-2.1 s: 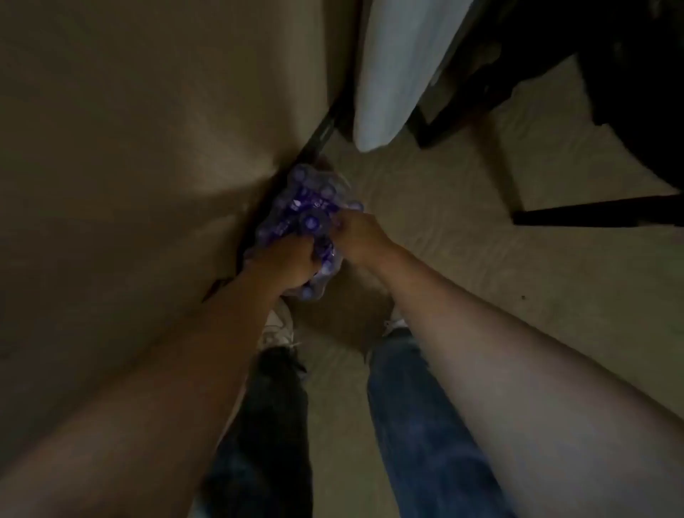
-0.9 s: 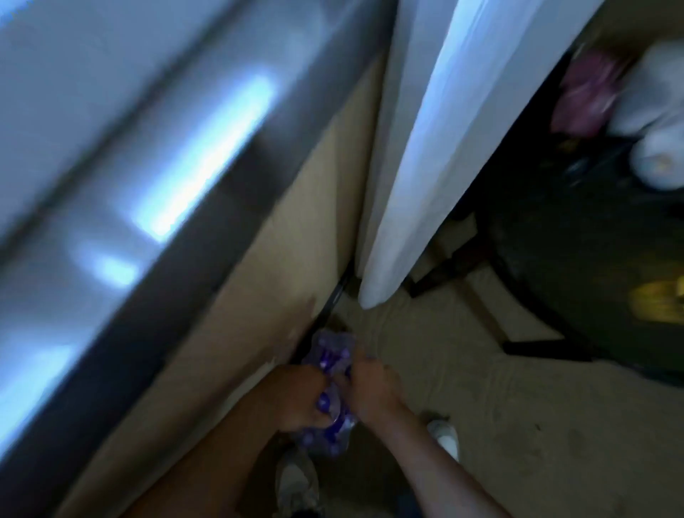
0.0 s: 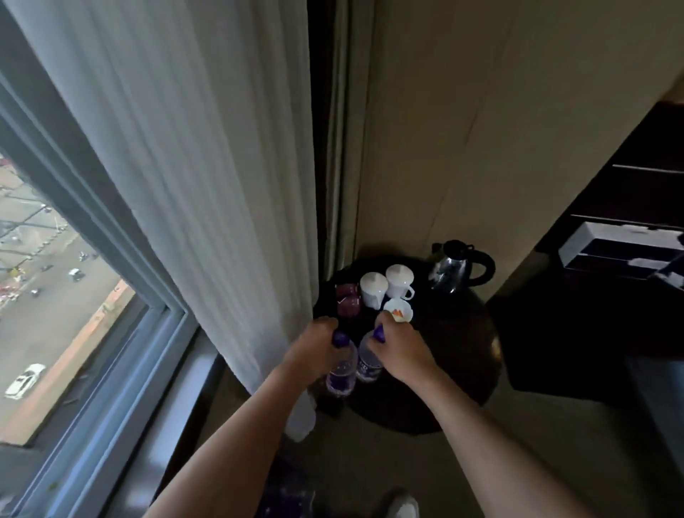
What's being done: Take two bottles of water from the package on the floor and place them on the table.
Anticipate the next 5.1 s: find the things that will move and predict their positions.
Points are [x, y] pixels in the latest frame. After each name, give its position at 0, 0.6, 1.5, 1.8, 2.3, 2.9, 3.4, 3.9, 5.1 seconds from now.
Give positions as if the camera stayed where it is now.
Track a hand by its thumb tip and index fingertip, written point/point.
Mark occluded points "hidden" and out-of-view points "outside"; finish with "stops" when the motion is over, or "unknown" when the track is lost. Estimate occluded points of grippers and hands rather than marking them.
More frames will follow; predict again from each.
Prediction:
water bottle with purple cap and label: [341, 368] [395, 327] [395, 334] [395, 336] [393, 342] [384, 343] [386, 345] [394, 348] [400, 220]
water bottle with purple cap and label: [371, 356] [425, 336] [425, 337] [424, 338] [425, 343] [423, 344] [423, 343] [422, 342] [421, 221]
left hand: [347, 350]/[336, 342] [396, 322]/[387, 321] [410, 327]/[403, 315] [408, 325]/[406, 316] [408, 327]/[392, 318] [404, 332]/[386, 315] [405, 337]/[384, 325] [410, 336]/[403, 334] [415, 210]/[404, 208]
right hand: [367, 336]/[379, 332] [420, 318]/[426, 314] [421, 328]/[426, 316] [422, 326]/[423, 318] [412, 327]/[424, 322] [417, 337]/[421, 321] [418, 339]/[421, 323] [411, 332]/[417, 323] [417, 206]/[430, 211]

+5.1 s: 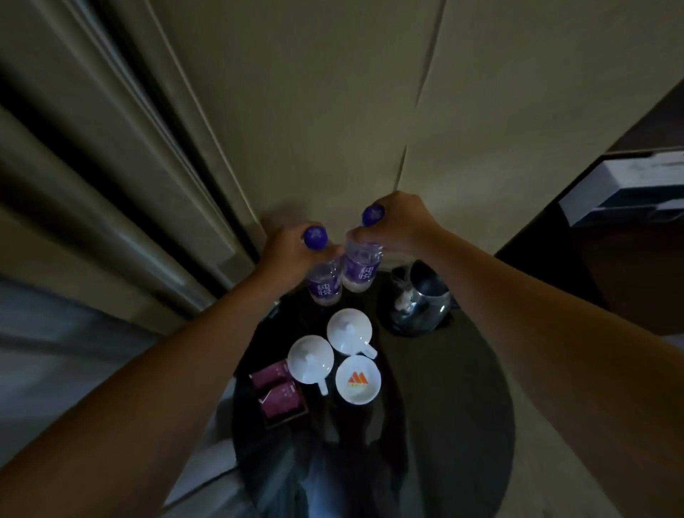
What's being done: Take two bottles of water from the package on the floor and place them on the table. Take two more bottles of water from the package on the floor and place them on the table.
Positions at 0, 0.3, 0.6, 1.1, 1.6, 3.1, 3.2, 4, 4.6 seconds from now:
water bottle with purple cap and label: [323, 273] [328, 284] [334, 282] [335, 280] [335, 280] [338, 272] stops
water bottle with purple cap and label: [363, 256] [362, 274] [366, 276] [366, 277] [367, 276] [372, 270] stops
left hand: [346, 250]/[327, 243] [345, 268]/[329, 266] [356, 266]/[342, 261] [346, 280]/[344, 259] [348, 280]/[346, 260] outside/[269, 512] outside outside outside
right hand: [350, 235]/[375, 236] [352, 259]/[367, 251] [353, 263]/[367, 250] [369, 274]/[366, 255] [368, 282]/[366, 252] outside/[309, 488] outside outside outside

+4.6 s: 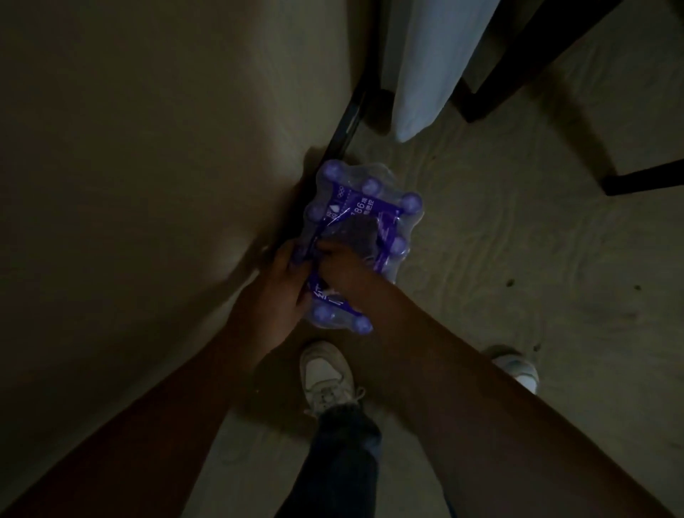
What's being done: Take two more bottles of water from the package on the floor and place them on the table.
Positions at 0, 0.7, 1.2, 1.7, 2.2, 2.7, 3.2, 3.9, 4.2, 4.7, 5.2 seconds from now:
left hand: [314, 284]/[316, 255] [338, 263]/[335, 238] unknown

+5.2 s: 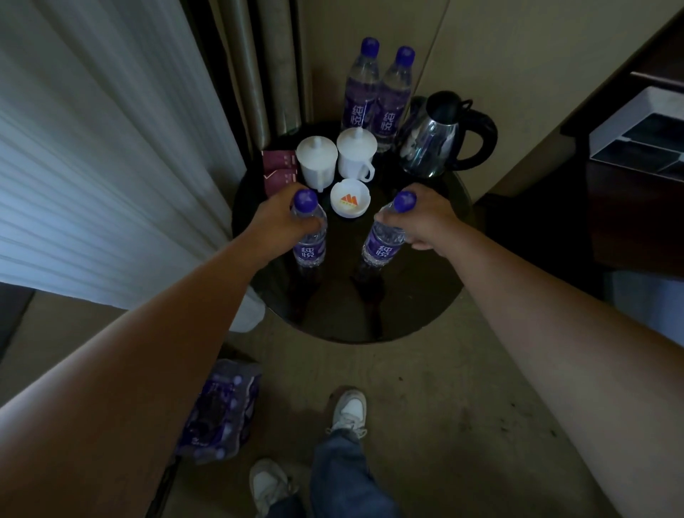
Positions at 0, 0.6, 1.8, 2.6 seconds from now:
water bottle with purple cap and label: [309, 232] [312, 102] [290, 70] [291, 73]
water bottle with purple cap and label: [386, 233] [403, 85] [322, 76] [322, 88]
left hand: [322, 221]/[315, 198] [318, 60]/[316, 41] [302, 62]/[301, 54] [298, 81]/[300, 51]
right hand: [374, 213]/[395, 202] [395, 14]/[421, 28] [310, 64]/[333, 54] [319, 83]/[327, 63]

